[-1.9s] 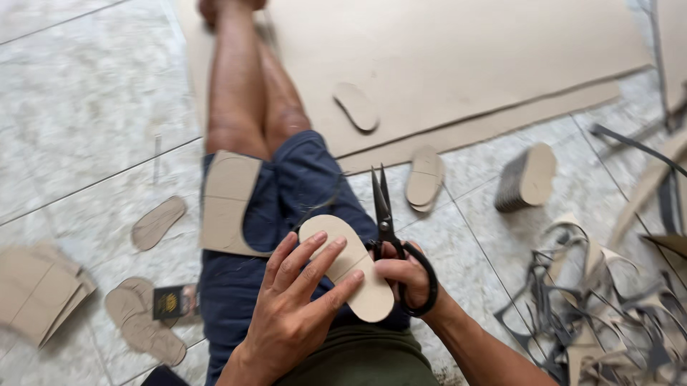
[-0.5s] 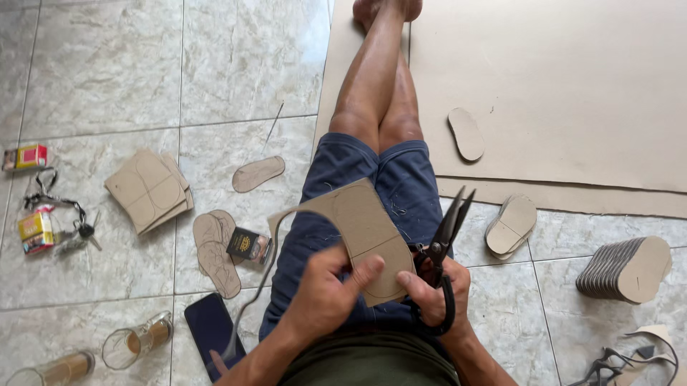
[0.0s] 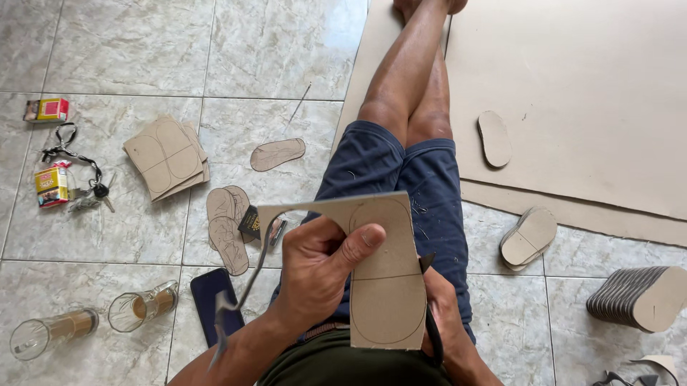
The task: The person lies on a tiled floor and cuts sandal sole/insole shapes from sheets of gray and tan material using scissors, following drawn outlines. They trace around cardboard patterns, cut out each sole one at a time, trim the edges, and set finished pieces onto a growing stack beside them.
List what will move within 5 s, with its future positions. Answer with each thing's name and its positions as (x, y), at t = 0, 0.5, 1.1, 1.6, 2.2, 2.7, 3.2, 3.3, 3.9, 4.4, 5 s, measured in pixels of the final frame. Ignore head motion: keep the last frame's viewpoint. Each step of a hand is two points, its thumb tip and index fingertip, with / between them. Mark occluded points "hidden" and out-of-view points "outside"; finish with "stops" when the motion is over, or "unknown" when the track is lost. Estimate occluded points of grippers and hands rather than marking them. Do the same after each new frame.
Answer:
black scissors: (429, 300) (425, 310) (415, 301) (414, 288) (404, 288) (401, 298) (409, 277) (411, 276) (406, 285) (406, 281) (396, 293)
tan and gray piece with one sole outline: (385, 273) (385, 280) (375, 287) (372, 297) (344, 294) (319, 289) (329, 252) (331, 254) (326, 235) (330, 228) (325, 207)
thin gray and tan offcut strip: hidden hidden hidden hidden hidden hidden hidden hidden (387, 139) (429, 158) (486, 245)
left hand: (375, 237)/(385, 233) (373, 244)/(384, 247) (367, 248)/(378, 249) (374, 258)/(384, 256) (366, 259)/(375, 263) (354, 262)/(319, 267) (366, 248)/(372, 251) (369, 250)/(377, 253) (360, 248)/(360, 261) (358, 253)/(355, 260) (348, 242)/(344, 239)
right hand: (395, 298)/(394, 255) (386, 306)/(386, 273) (387, 301)/(385, 281) (395, 305)/(387, 269) (385, 310)/(382, 294) (386, 325)/(385, 310) (401, 301)/(385, 272) (408, 304)/(385, 269) (398, 310)/(382, 279) (414, 316)/(386, 283) (396, 334)/(384, 307)

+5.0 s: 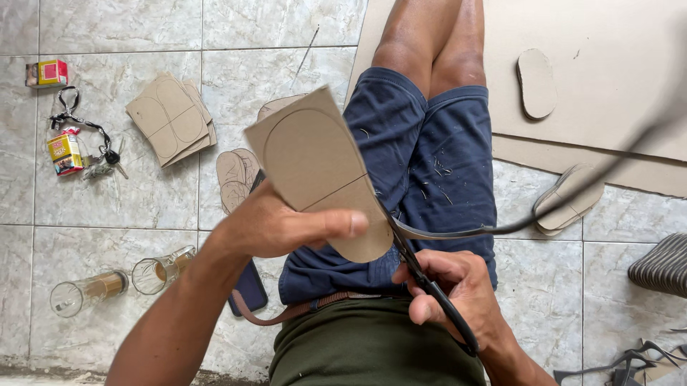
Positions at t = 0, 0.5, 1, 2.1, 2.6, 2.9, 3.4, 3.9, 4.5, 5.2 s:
black scissors: (414, 268) (423, 270) (444, 304) (439, 277) (428, 268) (427, 265) (429, 259) (430, 237) (486, 207) (455, 212)
tan and gray piece with one sole outline: (327, 182) (350, 191) (380, 226) (396, 268) (378, 277) (372, 281) (346, 249) (356, 224) (434, 173) (394, 187)
thin gray and tan offcut strip: (526, 222) (481, 222) (506, 103) (437, 150) (509, 164) (452, 201) (399, 182) (351, 166) (522, 129) (442, 128)
left hand: (358, 218)/(355, 212) (356, 206)/(361, 225) (379, 234)/(389, 254) (385, 244)/(397, 245) (374, 249)/(392, 245) (374, 253)/(393, 254) (339, 150)/(376, 179) (397, 240)/(410, 232) (50, 244)/outside (288, 226)/(257, 173)
right hand: (414, 315)/(401, 280) (404, 297)/(410, 280) (397, 287)/(402, 258) (413, 283)/(407, 254) (405, 284)/(395, 255) (408, 288)/(401, 263) (407, 286)/(406, 266) (428, 268)/(406, 241) (492, 222)/(460, 207) (467, 242)/(419, 216)

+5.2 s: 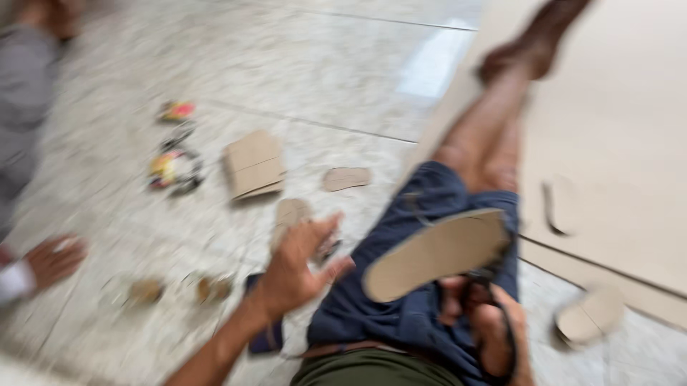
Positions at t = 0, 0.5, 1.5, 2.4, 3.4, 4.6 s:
black scissors: (485, 287) (458, 293) (455, 309) (446, 317) (442, 325) (478, 308)
tan and gray piece with one sole outline: (435, 254) (390, 254) (377, 260) (371, 261) (374, 264) (430, 268)
thin gray and tan offcut strip: (480, 214) (425, 199) (429, 207) (424, 207) (402, 216) (432, 268)
left hand: (344, 264)/(334, 216) (426, 258)/(431, 266) (416, 261)/(420, 269) (402, 278)/(408, 277) (396, 290)/(387, 296) (422, 264)/(436, 256)
right hand: (494, 313)/(451, 286) (448, 317)/(431, 291) (449, 335)/(429, 308) (446, 347)/(428, 328) (439, 368)/(433, 346) (454, 318)/(449, 307)

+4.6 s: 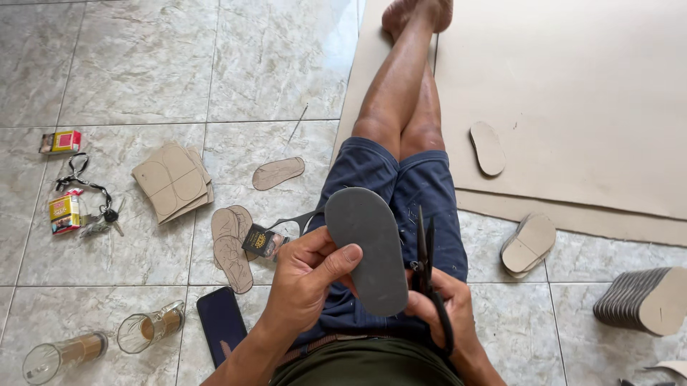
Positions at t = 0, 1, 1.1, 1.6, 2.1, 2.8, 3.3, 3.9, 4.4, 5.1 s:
black scissors: (424, 273) (552, 274) (561, 289) (486, 241) (476, 231) (450, 228) (444, 232) (413, 246) (376, 266) (384, 279)
tan and gray piece with one sole outline: (367, 250) (507, 254) (526, 245) stops
thin gray and tan offcut strip: (298, 220) (298, 220) (298, 220) (346, 241) hidden hidden hidden hidden hidden hidden
tan sheet with two sole outlines: (171, 181) (171, 181) (171, 181) (171, 181) (171, 181) (171, 181) (172, 176) (158, 145) (325, 168) (340, 188)
left hand: (353, 250)/(368, 237) (376, 260)/(376, 218) (351, 242)/(347, 199) (324, 215)/(320, 204) (538, 163)/(565, 120) (177, 198)/(144, 210) (185, 195)/(146, 200) (183, 166)/(177, 164) (327, 224)/(341, 243) (337, 238)/(343, 261)
right hand: (404, 290)/(398, 279) (528, 278)/(519, 278) (542, 279)/(533, 289) (463, 247)/(459, 251) (460, 222)/(450, 227) (427, 243)/(430, 232) (423, 244)/(423, 237) (405, 261)/(402, 263) (372, 292)/(357, 261) (365, 306)/(381, 299)

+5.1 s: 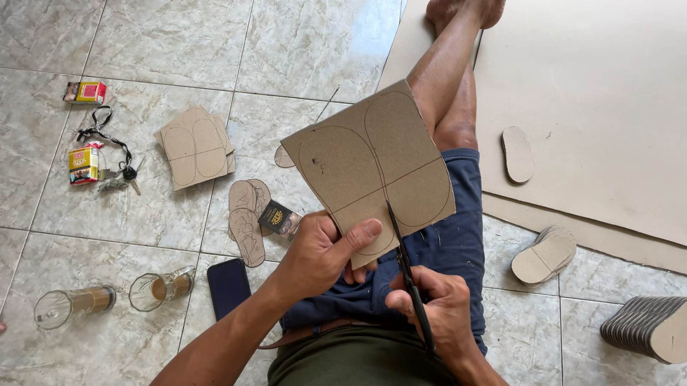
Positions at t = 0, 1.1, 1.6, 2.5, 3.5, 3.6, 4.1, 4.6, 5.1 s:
black scissors: (406, 270) (416, 288) (412, 282) (424, 291) (417, 281) (418, 282) (419, 286) (427, 282) (426, 282)
tan sheet with two sole outlines: (370, 174) (379, 213) (382, 223) (389, 252) (372, 282) (372, 289) (352, 297) (343, 271) (338, 260)
left hand: (372, 223)/(372, 247) (363, 225)/(369, 248) (367, 230)/(369, 241) (374, 230)/(385, 240) (382, 248)/(389, 258) (383, 251)/(388, 262) (384, 256)/(387, 267) (387, 211)/(387, 228) (393, 248)/(402, 258)
right hand: (385, 294)/(399, 290) (392, 289)/(399, 290) (404, 313)/(395, 300) (402, 293)/(403, 287) (400, 300)/(402, 293) (405, 299)/(403, 287) (405, 307)/(405, 299) (412, 304)/(410, 296) (416, 306)/(403, 262)

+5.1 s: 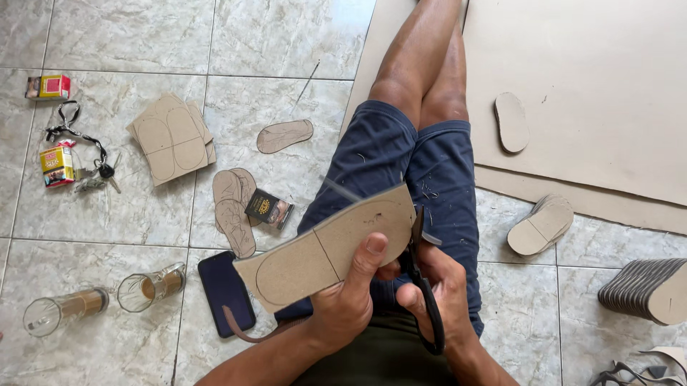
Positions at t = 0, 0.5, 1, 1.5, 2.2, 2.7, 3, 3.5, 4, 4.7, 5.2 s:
black scissors: (416, 268) (419, 268) (417, 267) (410, 268) (406, 279) (409, 291) (417, 300) (439, 333) (420, 263) (423, 289) (419, 286)
tan sheet with two sole outlines: (325, 250) (326, 243) (321, 228) (320, 216) (331, 204) (348, 223) (361, 243) (380, 265) (389, 282) (382, 303) (360, 304)
left hand: (378, 237)/(389, 246) (376, 241)/(390, 243) (368, 235)/(375, 236) (361, 238)/(367, 235) (343, 218)/(346, 227) (354, 233)/(363, 236) (364, 257)/(376, 263) (387, 272)/(400, 277) (375, 254)/(391, 238) (377, 267)/(392, 270) (376, 266)/(393, 267)
right hand: (405, 296)/(394, 247) (421, 302)/(393, 254) (415, 299)/(395, 274) (414, 306)/(396, 286) (406, 313)/(388, 282) (387, 317)/(398, 305) (391, 306)/(395, 292) (396, 306)/(401, 289) (390, 309)/(402, 290) (413, 306)/(400, 280) (403, 310)/(393, 280)

